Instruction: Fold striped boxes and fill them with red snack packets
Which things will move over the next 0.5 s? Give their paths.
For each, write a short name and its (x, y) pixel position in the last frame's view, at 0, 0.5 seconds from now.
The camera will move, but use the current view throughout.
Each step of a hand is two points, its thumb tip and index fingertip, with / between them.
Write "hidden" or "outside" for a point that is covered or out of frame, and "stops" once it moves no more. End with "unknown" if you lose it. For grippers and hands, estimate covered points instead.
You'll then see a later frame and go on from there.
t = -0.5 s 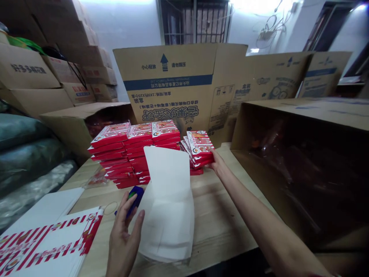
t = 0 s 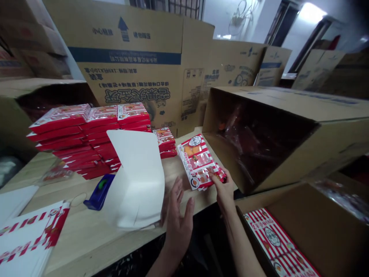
bundle of red snack packets: (200, 162) (196, 187)
left hand: (189, 199)/(181, 182) (165, 181)/(167, 175)
right hand: (210, 175)/(216, 167) (204, 207)/(223, 182)

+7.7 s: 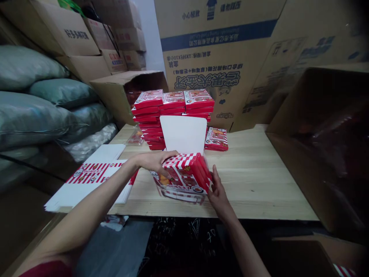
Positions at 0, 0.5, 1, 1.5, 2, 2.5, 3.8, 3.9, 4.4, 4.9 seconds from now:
bundle of red snack packets: (184, 172) (186, 172) (184, 175) (179, 179) (180, 176) (180, 176) (173, 181) stops
red snack packet: (217, 137) (217, 137) (217, 137) (217, 137) (216, 135) (245, 147) (184, 151) (186, 151) (187, 148) (183, 159)
left hand: (169, 178)/(180, 162) (170, 179)/(181, 164) (179, 191)/(186, 168) (189, 179)/(190, 162) (192, 182)/(192, 166) (191, 170)/(192, 151) (173, 149)/(176, 143) (174, 147)/(177, 143) (172, 147)/(175, 142) (170, 158)/(175, 155)
right hand: (202, 186)/(214, 165) (201, 184)/(210, 165) (204, 182)/(202, 168) (202, 179)/(207, 163) (222, 137)/(220, 140) (264, 169)/(269, 166) (185, 181)/(186, 177) stops

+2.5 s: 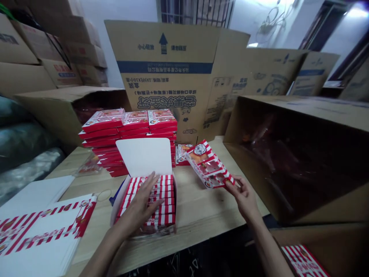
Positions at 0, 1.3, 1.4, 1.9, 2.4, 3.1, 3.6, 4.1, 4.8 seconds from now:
bundle of red snack packets: (148, 210) (139, 219) (139, 219) (139, 219) (138, 221) (138, 224) (137, 223) (135, 223) (134, 221)
red snack packet: (208, 164) (148, 181) (150, 180) (152, 176) (148, 191) (147, 194) (136, 180) (141, 194) (132, 183)
left hand: (160, 199)/(159, 176) (135, 180)/(140, 172) (136, 178)/(141, 171) (134, 178)/(138, 170) (131, 192)/(138, 187) (135, 196)/(142, 192) (118, 182)/(125, 175) (132, 189)/(138, 186) (116, 187)/(120, 181)
right hand: (226, 182)/(229, 178) (155, 214)/(156, 208) (155, 215)/(156, 209) (156, 215)/(155, 211) (158, 215)/(156, 208) (162, 215)/(156, 212) (159, 211)/(158, 214) (161, 214)/(156, 212) (148, 206)/(149, 213)

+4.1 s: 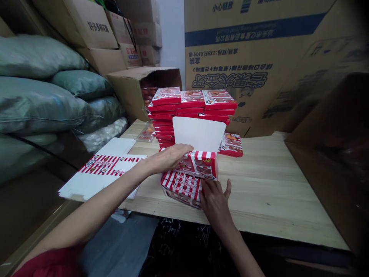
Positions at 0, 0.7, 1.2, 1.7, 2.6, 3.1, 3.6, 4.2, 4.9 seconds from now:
red-and-white striped box with lid: (188, 185) (188, 185) (188, 185) (188, 185) (188, 185) (188, 185) (194, 189) (197, 187) (201, 190)
bundle of red snack packets: (182, 185) (180, 184) (179, 184) (181, 188) (188, 193) (188, 193) (195, 197) (198, 201) (198, 201)
red snack packet: (195, 165) (190, 153) (190, 165) (190, 168) (192, 175) (192, 175) (194, 182) (200, 186) (200, 186)
left hand: (187, 158)/(192, 157) (177, 152)/(178, 148) (184, 160)/(182, 161) unknown
right hand: (204, 187)/(199, 184) (192, 177)/(191, 183) (193, 189)/(191, 179) (197, 204)/(194, 196) (187, 179)/(189, 166) (193, 184)/(193, 170) unknown

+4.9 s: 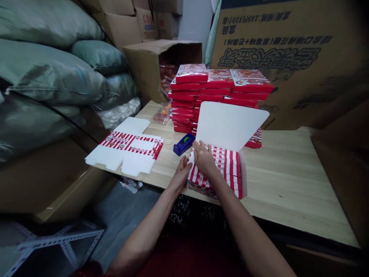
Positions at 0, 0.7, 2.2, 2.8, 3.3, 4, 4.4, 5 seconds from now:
left hand: (193, 161)/(186, 154) (191, 170)/(191, 162) (229, 164)/(246, 160) (203, 138)/(201, 132) (201, 149)/(202, 150) (215, 150)/(211, 151) (202, 143)/(201, 145) (197, 193)/(197, 190)
right hand: (195, 151)/(191, 144) (189, 154)/(190, 144) (231, 186)/(235, 168) (258, 162)/(254, 153) (243, 160)/(239, 163) (231, 155)/(230, 155) (263, 195)/(260, 187) unknown

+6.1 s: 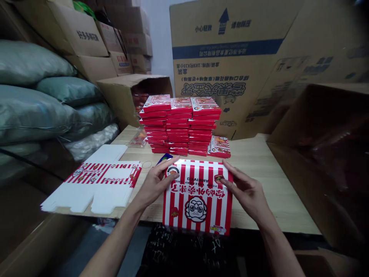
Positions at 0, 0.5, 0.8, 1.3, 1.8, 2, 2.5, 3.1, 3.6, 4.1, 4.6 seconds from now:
red-and-white striped box with lid: (198, 199) (198, 204) (198, 204) (197, 207) (198, 199) (198, 196) (196, 198) stops
left hand: (178, 174)/(179, 159) (179, 178)/(183, 167) (184, 178)/(193, 165) (190, 183)/(197, 179) (177, 174)/(174, 182) (173, 174)/(176, 176) (175, 167)/(175, 164) (169, 169)/(172, 165) (176, 171)/(177, 169) stops
right hand: (223, 181)/(224, 163) (223, 182)/(218, 169) (219, 181)/(211, 165) (216, 185)/(210, 178) (220, 179)/(222, 191) (220, 179)/(218, 183) (208, 167)/(211, 170) (206, 171)/(211, 172) (207, 170)/(211, 174) stops

